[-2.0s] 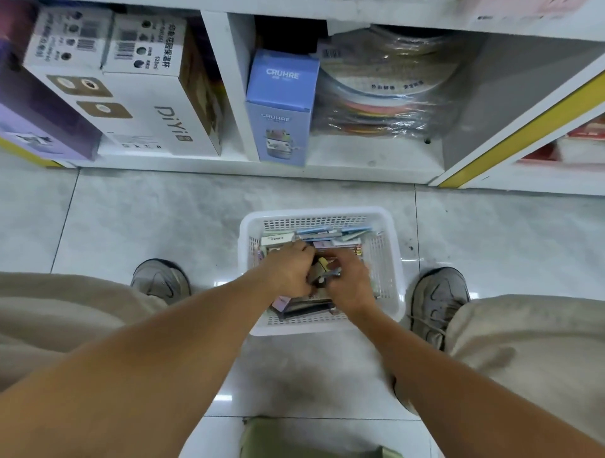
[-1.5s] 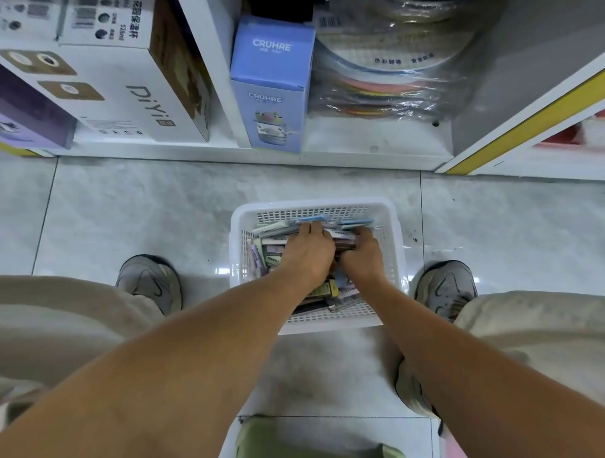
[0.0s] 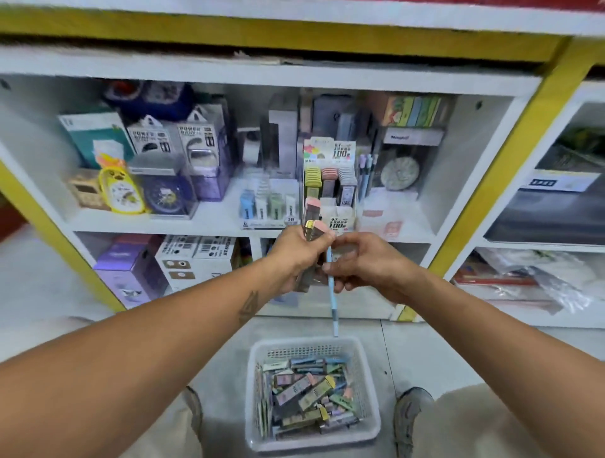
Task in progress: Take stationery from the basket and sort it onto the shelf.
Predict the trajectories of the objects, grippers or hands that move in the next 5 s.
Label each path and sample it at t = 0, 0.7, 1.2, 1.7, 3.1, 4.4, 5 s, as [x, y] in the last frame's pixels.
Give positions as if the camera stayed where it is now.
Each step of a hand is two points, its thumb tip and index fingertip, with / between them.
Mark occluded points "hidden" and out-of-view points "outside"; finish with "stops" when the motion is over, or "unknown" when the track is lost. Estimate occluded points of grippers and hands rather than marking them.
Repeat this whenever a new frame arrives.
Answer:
light blue mechanical pencil: [333, 291] [346, 190] [396, 160] [373, 184] hidden hidden hidden
pink-capped lead case: [311, 257] [326, 192] [343, 190] [340, 188] [329, 192] hidden [325, 170]
yellow-capped lead case: [305, 253] hidden hidden [324, 205] [309, 204] [319, 214] [331, 192]
pink-capped lead case: [310, 225] [325, 170] [325, 175] [314, 178] [295, 175] [304, 181] [271, 173]
left hand: [337, 232]/[332, 242] [352, 187]/[348, 185] [347, 168]/[348, 169] [342, 180]/[351, 180] [316, 174]/[317, 175] [318, 185]/[322, 182] [283, 173]/[288, 173]
right hand: [323, 271]/[324, 254] [345, 173]/[347, 171] [423, 139]/[419, 141] [382, 164]/[384, 173] [339, 163]/[338, 172] [319, 170]/[318, 170] [340, 164]/[340, 153]

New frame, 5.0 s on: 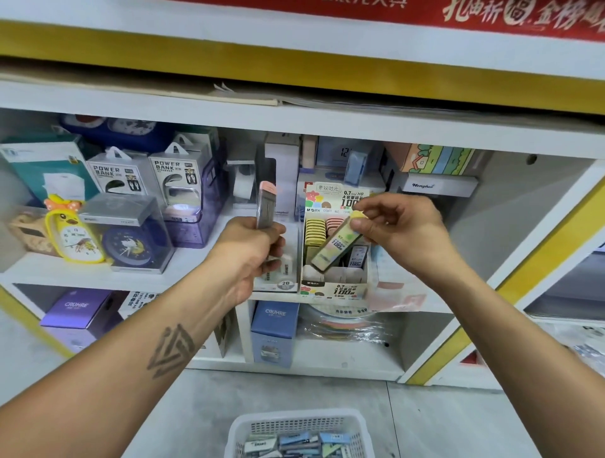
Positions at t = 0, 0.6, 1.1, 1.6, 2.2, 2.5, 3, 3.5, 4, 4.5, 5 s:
yellow-capped lead case: [337, 244] [316, 261] [315, 257] stops
pink-capped lead case: [265, 219] [287, 237] [329, 250] [341, 246] [334, 247] stops
yellow-capped lead case: hidden hidden hidden hidden hidden hidden outside outside outside [316, 454] [319, 405]
left hand: [278, 230]/[285, 230] [284, 235]/[288, 236] [328, 241]/[342, 250] [306, 266]/[322, 228] [308, 293]/[318, 284] [287, 430]/[292, 413] outside outside outside outside [326, 453]/[327, 421]
right hand: [353, 224]/[355, 212] [326, 242]/[317, 235] [359, 215]/[352, 208] [352, 227]/[352, 226] [351, 272]/[337, 268] [347, 430]/[332, 421] outside outside outside outside outside

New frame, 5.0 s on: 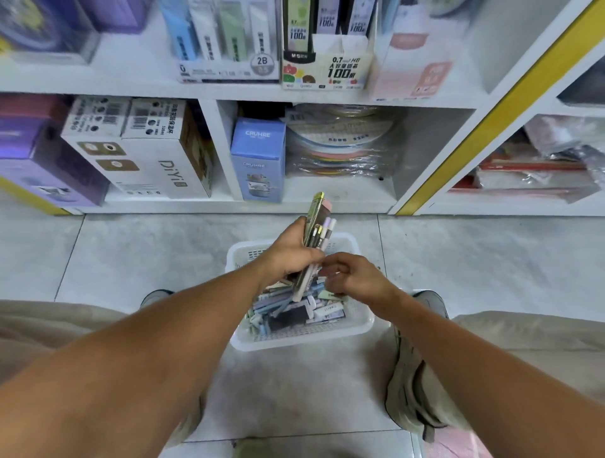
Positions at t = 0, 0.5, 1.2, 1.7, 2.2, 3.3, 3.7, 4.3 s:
pale pink mechanical pencil: hidden [342, 217] outside outside outside outside stops
pale pink mechanical pencil: hidden hidden [351, 69] [370, 27] [362, 24] [367, 33] outside outside
pale pencil with lilac top: [311, 263] [318, 231] [340, 54] [360, 17] [353, 13] [362, 26] [366, 31] [370, 29]
purple mechanical pencil: hidden hidden [348, 40] [368, 3] [361, 1] [377, 18] [374, 18] [379, 13]
yellow-capped lead case: [313, 217] [321, 166] outside outside outside outside outside outside
yellow-capped lead case: hidden [310, 211] [327, 33] outside outside [350, 14] [352, 19] [357, 17]
pink-capped lead case: [321, 219] [332, 171] outside outside outside outside outside outside
left hand: [320, 257]/[321, 232] [335, 226]/[338, 189] [374, 18]/outside outside outside outside outside outside
right hand: [328, 287]/[321, 267] [346, 192]/[344, 187] outside outside outside outside outside outside

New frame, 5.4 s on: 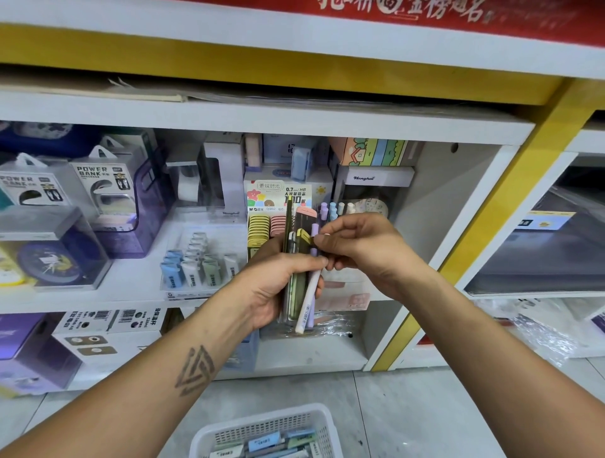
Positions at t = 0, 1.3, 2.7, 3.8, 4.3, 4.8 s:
purple mechanical pencil: [314, 276] [312, 273] [327, 239] [321, 236] hidden hidden
yellow-capped lead case: [288, 233] [287, 229] [265, 228] [272, 227] [291, 235] [285, 244]
yellow-capped lead case: [298, 276] [298, 275] [280, 275] [282, 279] [288, 294] [277, 306]
pink-capped lead case: [303, 227] [303, 225] [286, 225] [293, 227] [311, 241] [283, 246]
white-capped lead case: hidden [286, 275] [266, 278] [267, 281] [275, 295] [267, 303]
left hand: [328, 266]/[328, 255] [319, 268]/[319, 254] [298, 268]/[300, 253] [306, 274]/[309, 264] [314, 293]/[318, 271] [297, 313]/[301, 268]
right hand: [318, 242]/[321, 243] [316, 220]/[323, 231] [337, 216]/[338, 216] [324, 214]/[316, 212] [306, 207]/[307, 209] [297, 218]/[290, 214]

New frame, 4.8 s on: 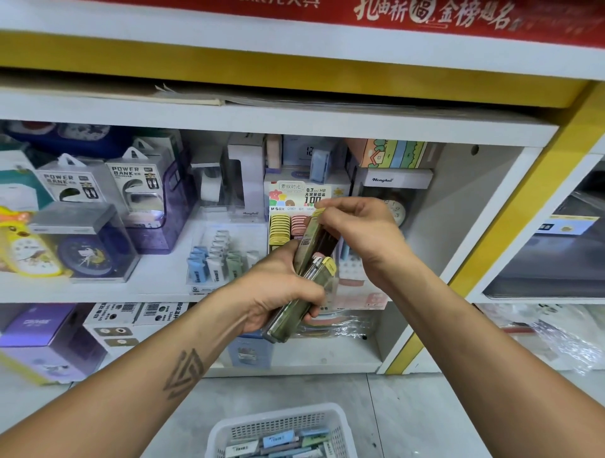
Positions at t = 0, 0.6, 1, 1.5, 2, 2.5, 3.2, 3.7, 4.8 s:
yellow-capped lead case: [309, 242] [298, 213] [281, 253] [277, 257] [273, 262] hidden hidden hidden hidden
yellow-capped lead case: [302, 300] [240, 296] [209, 294] [234, 291] [289, 273] [283, 252] [280, 257] stops
pink-capped lead case: [308, 243] [275, 247] [231, 242] [240, 236] [226, 232] [229, 231] [290, 245] [308, 243] hidden
pink-capped lead case: hidden hidden hidden hidden [224, 265] [225, 267] [269, 279] [256, 277] [282, 291]
white-capped lead case: [291, 297] [221, 299] [191, 297] [212, 296] [213, 284] [213, 286] [242, 307] [236, 300] [259, 297]
left hand: [320, 307]/[324, 265] [265, 293]/[271, 273] [237, 286]/[238, 267] [260, 279]/[256, 263] [234, 244]/[233, 251] [235, 245]/[236, 251] [283, 270]/[284, 276] [258, 285]/[266, 272] [273, 282]/[280, 263]
right hand: [321, 217]/[314, 213] [311, 195]/[310, 177] [285, 233]/[278, 219] [251, 241]/[264, 250] [302, 237]/[295, 233] [295, 232]/[291, 220] [306, 231]/[303, 220] [320, 226]/[316, 219] [281, 256]/[281, 252]

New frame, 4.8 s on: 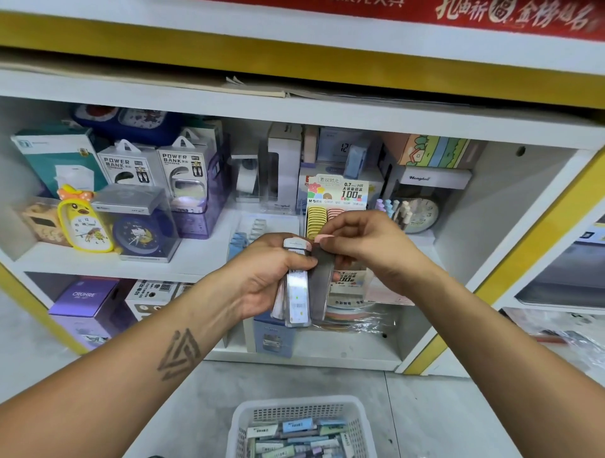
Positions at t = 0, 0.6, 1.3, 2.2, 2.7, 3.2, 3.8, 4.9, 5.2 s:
pink-capped lead case: [320, 279] [350, 243] hidden [338, 235] hidden hidden hidden hidden hidden
white-capped lead case: [298, 282] [301, 279] [322, 270] [363, 245] [361, 250] [358, 256] [358, 256] hidden hidden
pink-capped lead case: [281, 295] [288, 284] [299, 280] [317, 276] [331, 267] [348, 244] [338, 252] hidden hidden
left hand: [314, 268]/[319, 252] [303, 265]/[320, 263] [332, 254]/[336, 251] [329, 263]/[331, 250] [337, 253]/[347, 240] [302, 263]/[323, 224] [301, 263]/[319, 225] outside outside/[291, 457]
right hand: [322, 245]/[322, 242] [362, 227]/[360, 218] [336, 237]/[337, 234] [370, 227]/[372, 220] [352, 246]/[340, 228] [358, 229]/[355, 219] [358, 232]/[348, 219] outside outside

